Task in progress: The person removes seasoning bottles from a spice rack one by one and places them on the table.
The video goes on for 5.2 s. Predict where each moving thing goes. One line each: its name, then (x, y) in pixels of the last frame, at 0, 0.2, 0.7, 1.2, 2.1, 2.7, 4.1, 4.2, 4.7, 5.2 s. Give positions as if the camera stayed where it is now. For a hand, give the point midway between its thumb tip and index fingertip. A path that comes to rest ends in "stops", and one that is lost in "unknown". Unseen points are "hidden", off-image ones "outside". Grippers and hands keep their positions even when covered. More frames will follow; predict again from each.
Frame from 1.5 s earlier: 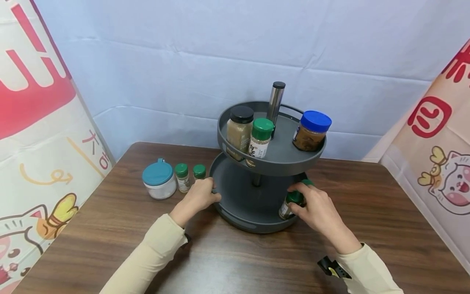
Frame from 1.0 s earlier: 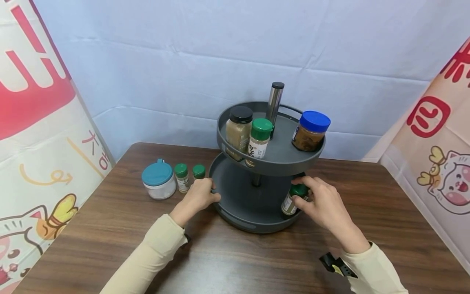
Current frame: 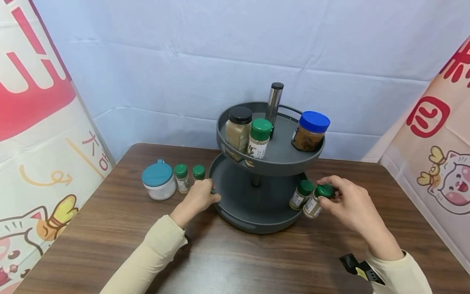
small green-capped spice bottle: (318, 201) (322, 203) (330, 201) stops
small green-capped spice bottle: (301, 194) (301, 194) (301, 194) (301, 194) (301, 194) (301, 194) (301, 191) (302, 189) (306, 186) (317, 181)
right hand: (324, 191) (329, 192) (337, 191) (339, 194) (338, 193) (322, 187) (309, 184) (312, 181) (315, 178) (325, 172)

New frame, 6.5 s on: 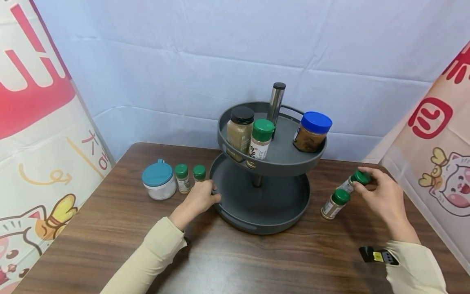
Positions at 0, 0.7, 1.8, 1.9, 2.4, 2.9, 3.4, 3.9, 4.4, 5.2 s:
small green-capped spice bottle: (354, 183) (357, 205) stops
right hand: (362, 176) (366, 196) (366, 199) (366, 199) (359, 196) (356, 182) (347, 155) (340, 137) (332, 130) (315, 124)

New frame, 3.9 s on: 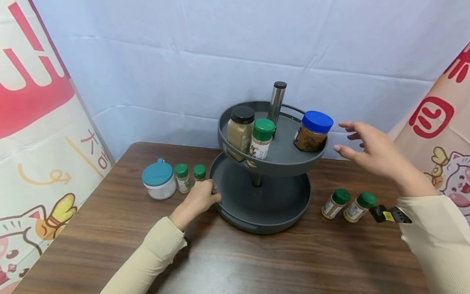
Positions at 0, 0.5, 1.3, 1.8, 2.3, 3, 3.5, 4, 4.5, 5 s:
blue-lidded jar of brown seasoning: (314, 132) (314, 132) (312, 132) (311, 133) (311, 133) (324, 118) (326, 118) (348, 123) (365, 140) (388, 158)
right hand: (341, 137) (333, 129) (316, 123) (311, 124) (311, 124) (324, 110) (328, 110) (349, 113) (365, 131) (387, 151)

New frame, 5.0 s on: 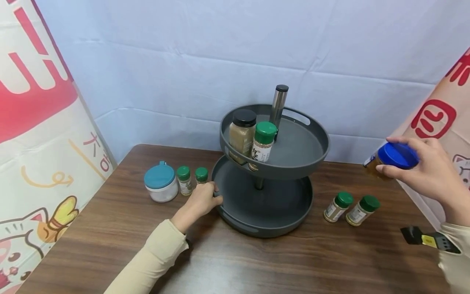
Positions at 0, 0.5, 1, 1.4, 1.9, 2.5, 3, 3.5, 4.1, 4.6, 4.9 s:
blue-lidded jar of brown seasoning: (390, 161) (401, 178) (405, 190) (400, 203) (396, 212) (389, 221) (389, 220) (393, 221) stops
right hand: (389, 154) (402, 170) (406, 184) (401, 197) (398, 206) (393, 213) (393, 213) (395, 209) (393, 206) (377, 200) (364, 198)

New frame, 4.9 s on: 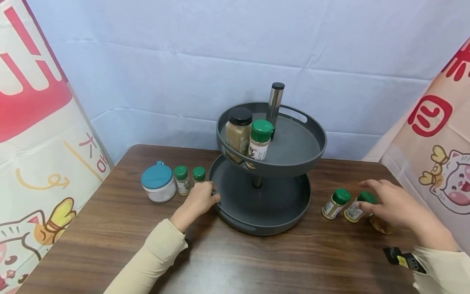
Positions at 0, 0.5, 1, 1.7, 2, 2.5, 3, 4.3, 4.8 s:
right hand: (361, 195) (338, 195) (319, 195) (310, 194) (310, 194) (308, 195) stops

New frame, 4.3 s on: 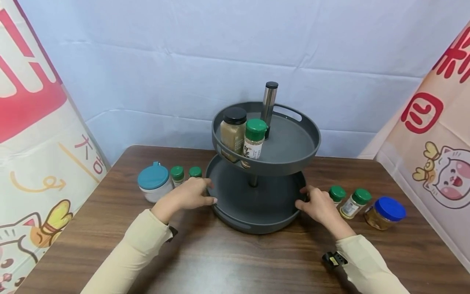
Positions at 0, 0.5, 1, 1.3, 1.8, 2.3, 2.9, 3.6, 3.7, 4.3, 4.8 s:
left hand: (221, 193) (219, 191) (218, 179) (217, 170) (218, 152) (220, 137) (233, 123) (247, 122) stops

